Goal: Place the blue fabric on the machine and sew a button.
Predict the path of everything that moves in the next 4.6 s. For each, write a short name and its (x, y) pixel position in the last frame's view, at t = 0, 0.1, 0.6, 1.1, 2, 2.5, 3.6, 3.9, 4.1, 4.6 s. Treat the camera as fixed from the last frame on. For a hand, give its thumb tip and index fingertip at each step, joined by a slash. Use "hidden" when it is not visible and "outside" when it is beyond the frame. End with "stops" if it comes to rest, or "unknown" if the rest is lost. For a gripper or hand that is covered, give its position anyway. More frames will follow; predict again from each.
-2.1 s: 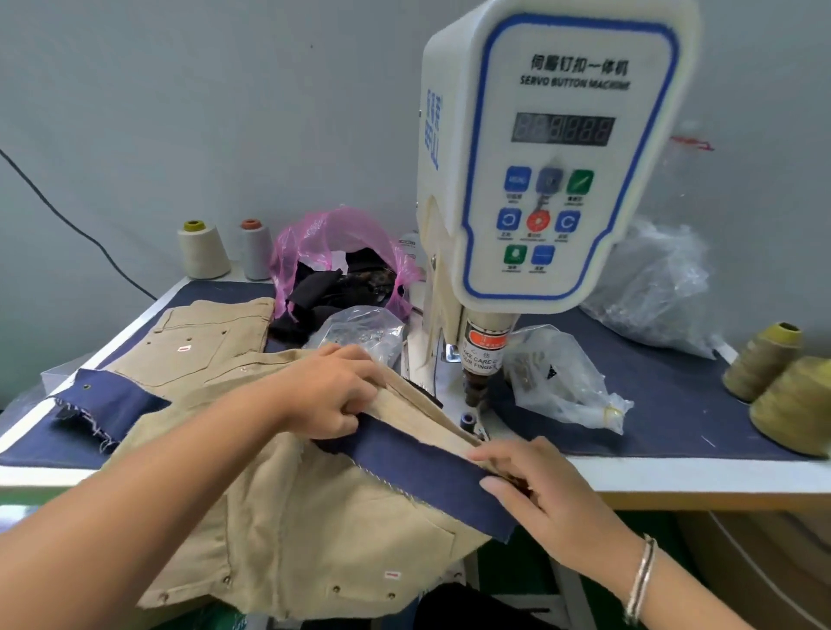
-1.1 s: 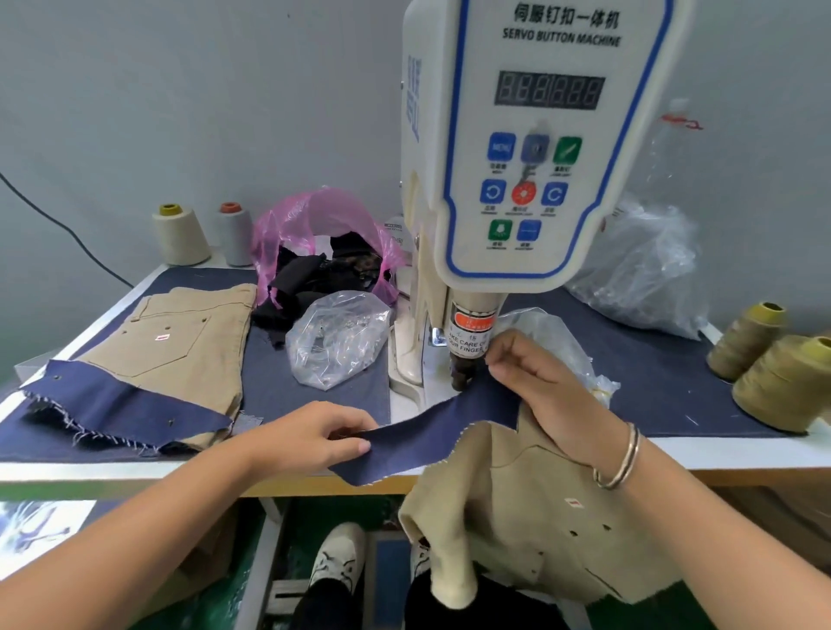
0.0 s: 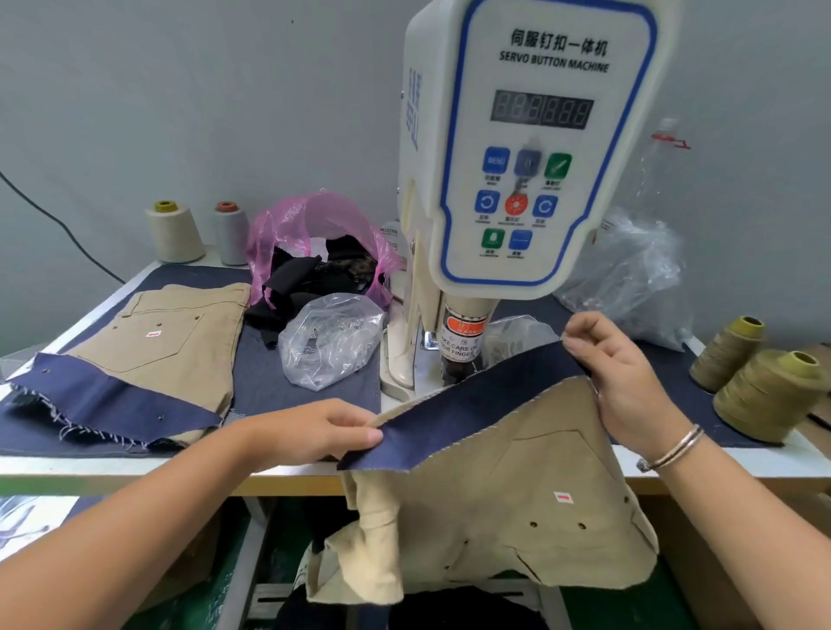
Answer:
khaki shorts with blue fabric band: (474, 474) (460, 483) (383, 482) (364, 480) (359, 482) (409, 495) (406, 499) stops
left hand: (384, 440)/(376, 470) (368, 418)/(346, 442) (310, 412)/(281, 419) (282, 397)/(255, 407) (278, 400)/(261, 407) (356, 400)/(353, 407) (354, 405)/(350, 417) stops
right hand: (566, 341)/(565, 335) (551, 370)/(553, 366) (482, 396)/(488, 388) (465, 388)/(470, 378) (469, 387)/(472, 378) (529, 415)/(524, 414) (520, 355)/(522, 362) (536, 355)/(535, 362) (492, 368)/(492, 371) (446, 394)/(443, 392)

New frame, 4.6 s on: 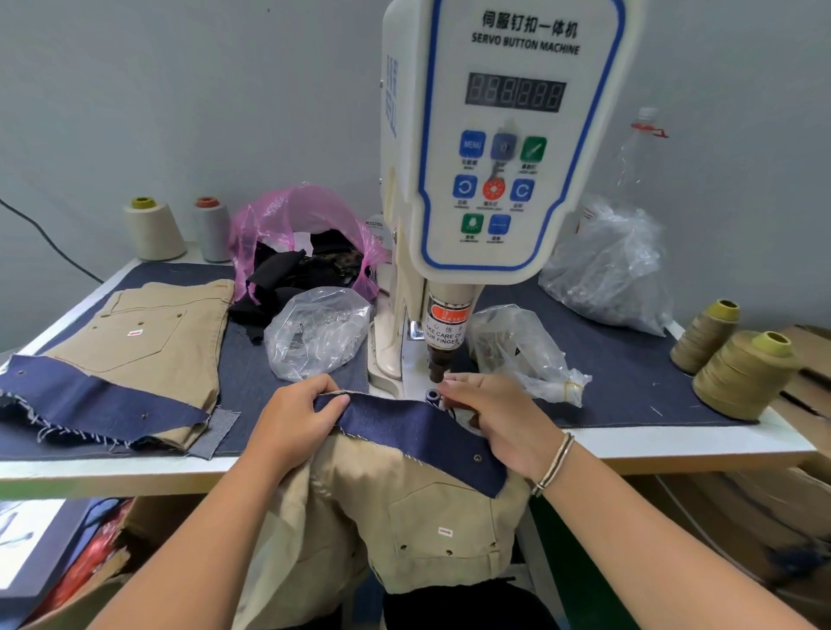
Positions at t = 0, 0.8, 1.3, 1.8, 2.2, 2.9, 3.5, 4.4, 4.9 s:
khaki shorts with blue fabric band: (396, 494) (390, 495) (389, 492) (396, 502) (407, 522) (413, 522) (411, 525) (352, 515) (340, 511)
left hand: (343, 398)/(338, 410) (344, 398)/(339, 410) (345, 397)/(341, 410) (401, 396)/(419, 402) (427, 392)/(435, 404) (430, 380)/(443, 389) (432, 382)/(438, 387) (329, 397)/(322, 412) (332, 402)/(320, 422)
right hand: (433, 383)/(430, 381) (434, 382)/(429, 389) (431, 389)/(430, 398) (433, 385)/(431, 398) (429, 396)/(416, 404) (437, 384)/(432, 381) (433, 385)/(427, 377) (311, 337)/(306, 330) (299, 334)/(293, 324)

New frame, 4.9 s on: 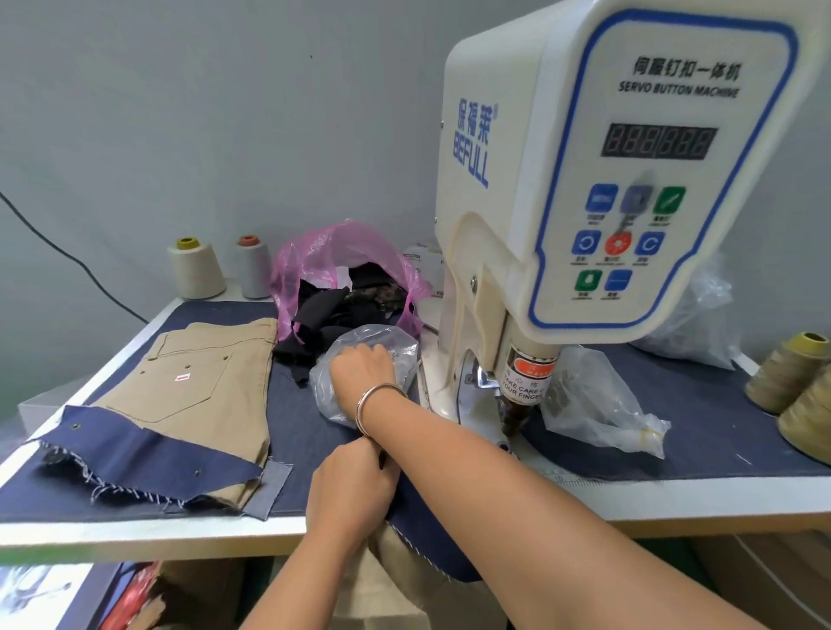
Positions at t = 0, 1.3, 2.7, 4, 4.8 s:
khaki shorts with blue fabric band: (403, 578) (405, 585) (420, 608) (417, 614) (493, 588)
left hand: (386, 451)/(376, 474) (385, 452)/(377, 471) (384, 452)/(404, 451) (386, 453)/(408, 447) (465, 441)/(472, 435)
right hand: (346, 375)/(339, 364) (347, 372)/(342, 365) (506, 444)/(503, 444) (509, 449)/(503, 439) (531, 477)/(549, 509)

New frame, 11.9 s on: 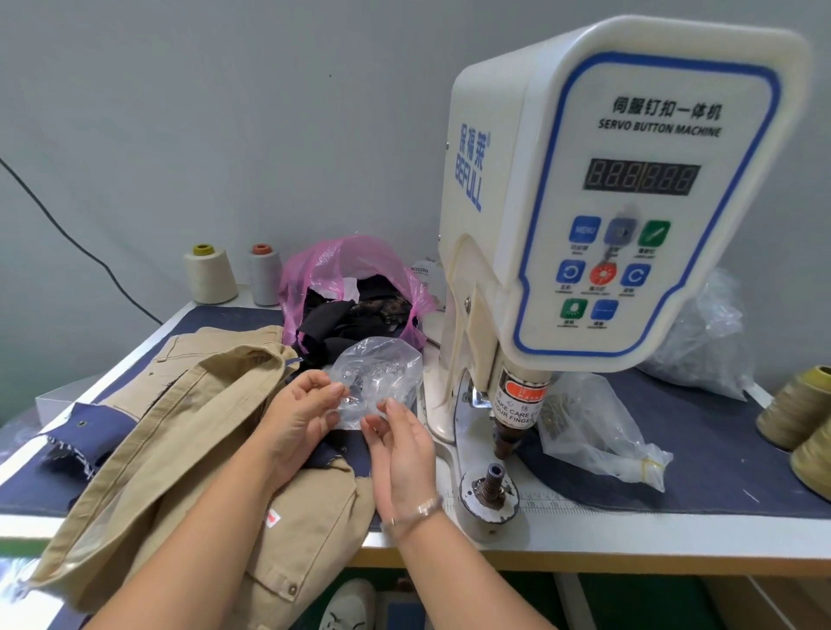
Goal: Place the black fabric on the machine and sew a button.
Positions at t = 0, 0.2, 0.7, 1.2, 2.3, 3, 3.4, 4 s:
small metal button part: hidden hidden (512, 454) (499, 463) (495, 469) stops
left hand: (343, 388)/(329, 382) (350, 385)/(344, 386) (341, 396)/(347, 393) (347, 391)/(360, 381) (346, 394)/(350, 389) stops
right hand: (385, 406)/(375, 403) (400, 464)/(392, 477) (515, 459)/(514, 465) (501, 460)/(508, 467) (576, 409)/(573, 414) (566, 408)/(558, 410) (564, 404)/(564, 414) (528, 443)/(530, 437)

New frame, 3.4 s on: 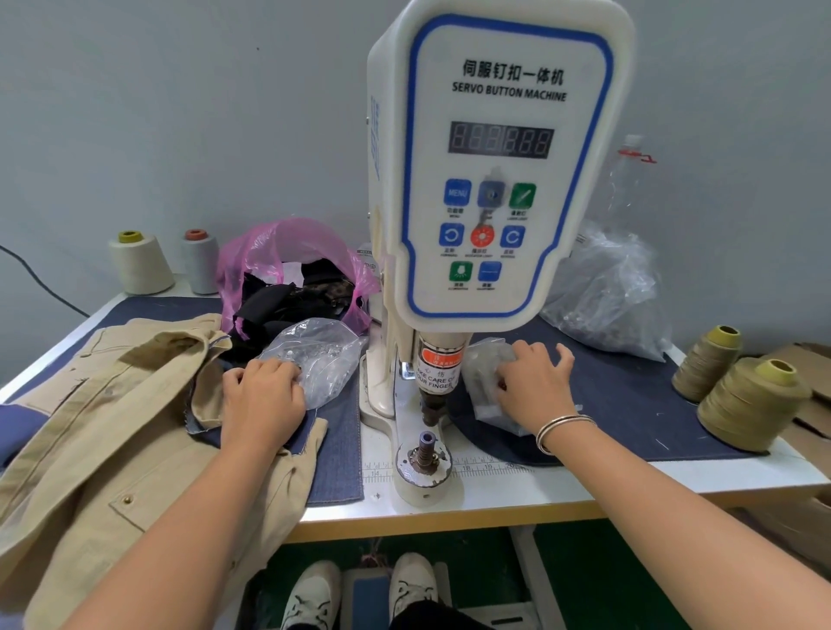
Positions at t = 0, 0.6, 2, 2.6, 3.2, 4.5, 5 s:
black fabric piece: hidden hidden hidden hidden hidden (273, 371) (297, 401)
left hand: (286, 384)/(292, 377) (285, 385)/(291, 378) (286, 384)/(291, 379) (286, 385)/(290, 378) (298, 394)/(310, 362) (275, 362)/(297, 342) (226, 407)/(235, 405)
right hand: (500, 375)/(502, 384) (458, 410)/(458, 405) (433, 426)/(424, 430) (444, 423)/(425, 417) (276, 408)/(266, 392) (310, 379)/(290, 391) (337, 385)/(320, 378)

